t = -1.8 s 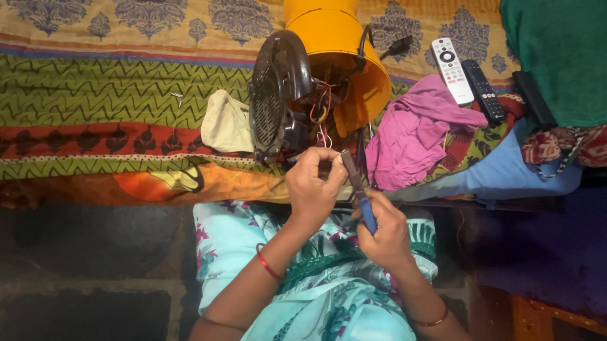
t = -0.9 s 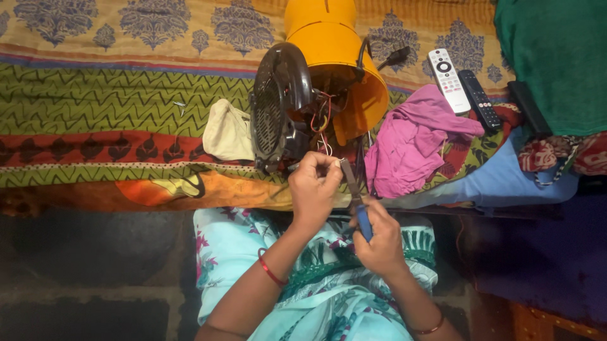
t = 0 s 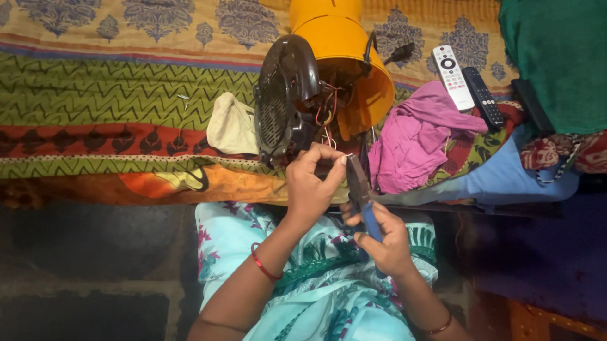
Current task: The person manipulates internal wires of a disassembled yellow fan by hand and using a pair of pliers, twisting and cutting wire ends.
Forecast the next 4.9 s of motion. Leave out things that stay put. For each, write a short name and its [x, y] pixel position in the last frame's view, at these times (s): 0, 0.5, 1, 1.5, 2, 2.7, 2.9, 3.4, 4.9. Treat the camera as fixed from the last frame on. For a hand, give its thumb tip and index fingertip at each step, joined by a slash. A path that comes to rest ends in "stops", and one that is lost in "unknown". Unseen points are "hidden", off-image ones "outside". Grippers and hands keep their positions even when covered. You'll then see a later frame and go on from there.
left hand: [344, 159]/[339, 158] [342, 160]/[338, 160] [327, 148]/[327, 151] [340, 156]/[337, 156] [342, 158]/[338, 158] [344, 161]/[337, 159] [344, 160]/[337, 158] [339, 155]/[337, 154] [341, 159]/[335, 159]
right hand: [358, 237]/[350, 224] [360, 228]/[353, 224] [359, 241]/[359, 235] [359, 234]/[351, 221] [360, 228]/[355, 224] [367, 227]/[365, 225] [361, 234]/[363, 230] [364, 233]/[363, 225] [362, 228]/[355, 218]

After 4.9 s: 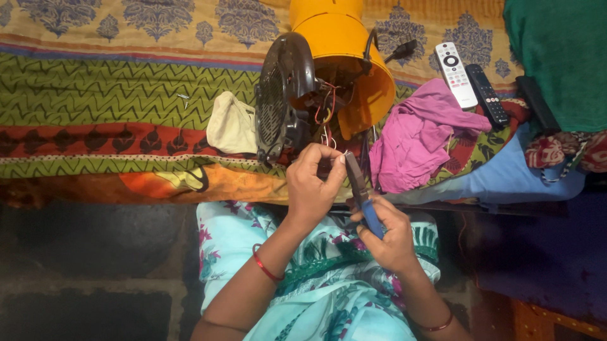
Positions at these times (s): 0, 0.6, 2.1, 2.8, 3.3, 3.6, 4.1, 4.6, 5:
blue-handled pliers: [363, 198] [364, 196] [370, 196] [370, 198] [371, 198] [372, 198] [376, 197] [375, 197] [368, 196]
left hand: [341, 157]/[335, 157] [343, 156]/[340, 158] [339, 156]/[340, 154] stops
right hand: [362, 227]/[356, 217] [363, 224]/[358, 217] [374, 222]/[368, 208] [375, 220]/[370, 207] [373, 220]/[369, 204] [377, 219]/[372, 205] [375, 231]/[367, 213] [368, 231]/[362, 214] [365, 229]/[356, 214]

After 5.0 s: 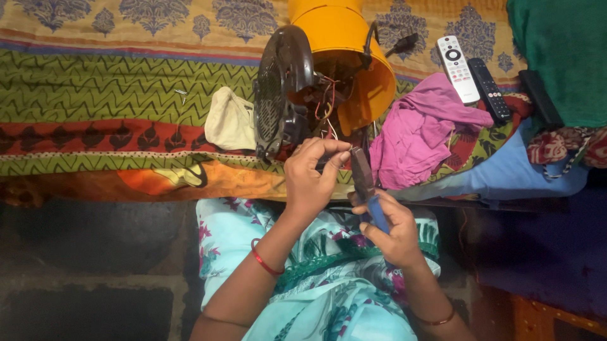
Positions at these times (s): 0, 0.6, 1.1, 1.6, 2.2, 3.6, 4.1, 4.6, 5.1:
right hand: [365, 227]/[356, 211] [366, 216]/[359, 205] [366, 215]/[360, 204] [372, 216]/[364, 208] [366, 220]/[360, 209] [371, 216]/[362, 209] [363, 227]/[367, 224] [375, 213]/[375, 208] [367, 237]/[372, 230]

